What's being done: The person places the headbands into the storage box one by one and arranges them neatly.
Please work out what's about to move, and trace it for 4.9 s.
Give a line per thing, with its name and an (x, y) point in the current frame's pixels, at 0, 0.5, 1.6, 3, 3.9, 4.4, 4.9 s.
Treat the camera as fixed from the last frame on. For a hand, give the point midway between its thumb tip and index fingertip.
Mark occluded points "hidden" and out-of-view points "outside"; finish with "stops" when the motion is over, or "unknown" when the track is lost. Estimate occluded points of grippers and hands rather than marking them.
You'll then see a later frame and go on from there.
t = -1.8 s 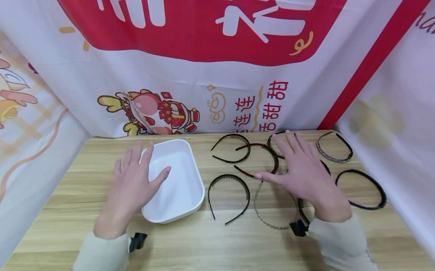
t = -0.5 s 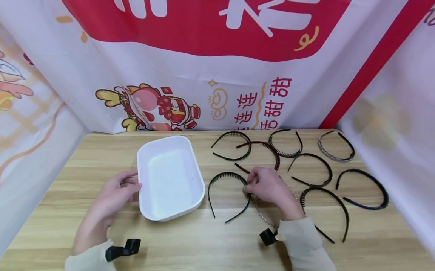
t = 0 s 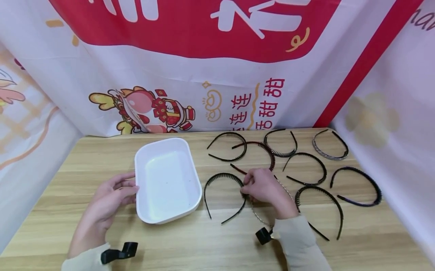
black toothed headband: (225, 196) (225, 196) (227, 187) (184, 171) (167, 179) stops
right hand: (239, 188) (239, 187) (242, 178) (200, 160) (178, 163) stops

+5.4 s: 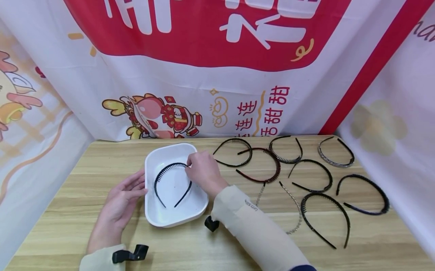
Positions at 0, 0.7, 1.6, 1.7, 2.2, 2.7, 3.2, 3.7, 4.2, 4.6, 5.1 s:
right hand: (185, 166) (189, 167) (232, 164) (234, 164) (241, 162) (243, 160) (244, 158) (245, 159) (246, 159) (247, 155) (245, 154)

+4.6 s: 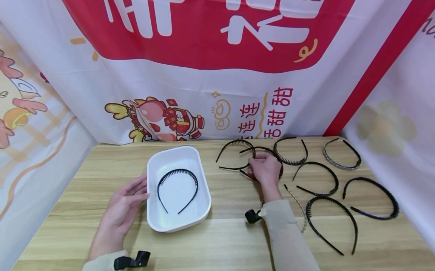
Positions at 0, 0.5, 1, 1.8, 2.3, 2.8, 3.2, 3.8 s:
thin black toothed headband: (237, 154) (235, 154) (235, 155) (236, 154) (234, 153) (226, 154) (223, 154) (223, 152)
right hand: (250, 158) (248, 157) (247, 157) (248, 155) (246, 155) (239, 155) (236, 155) (237, 152)

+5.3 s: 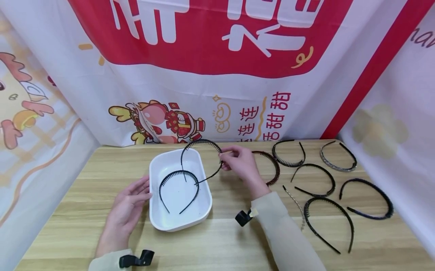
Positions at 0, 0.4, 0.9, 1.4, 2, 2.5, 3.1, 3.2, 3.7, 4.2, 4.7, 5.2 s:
thin black toothed headband: (202, 160) (187, 168) (180, 182) (178, 186) (178, 187) stops
right hand: (217, 153) (201, 154) (187, 162) (185, 165) (185, 167) (186, 169) (186, 167) (186, 166) (197, 163) (220, 168) (243, 169) (261, 172)

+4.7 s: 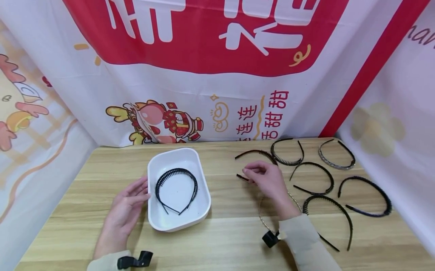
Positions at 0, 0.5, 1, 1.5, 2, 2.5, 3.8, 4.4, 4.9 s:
right hand: (241, 169) (260, 171) (267, 176) (267, 178) (269, 176) (272, 174) (269, 171) (269, 168) (269, 164)

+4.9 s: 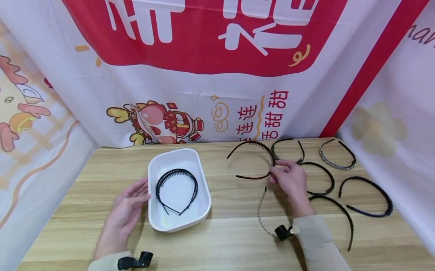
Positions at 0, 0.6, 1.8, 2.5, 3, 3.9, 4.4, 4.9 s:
dark red toothed headband: (253, 160) (251, 157) (193, 172) (179, 183) (176, 183) (176, 187) stops
right hand: (269, 164) (269, 162) (209, 157) (189, 164) (186, 163) (187, 166) stops

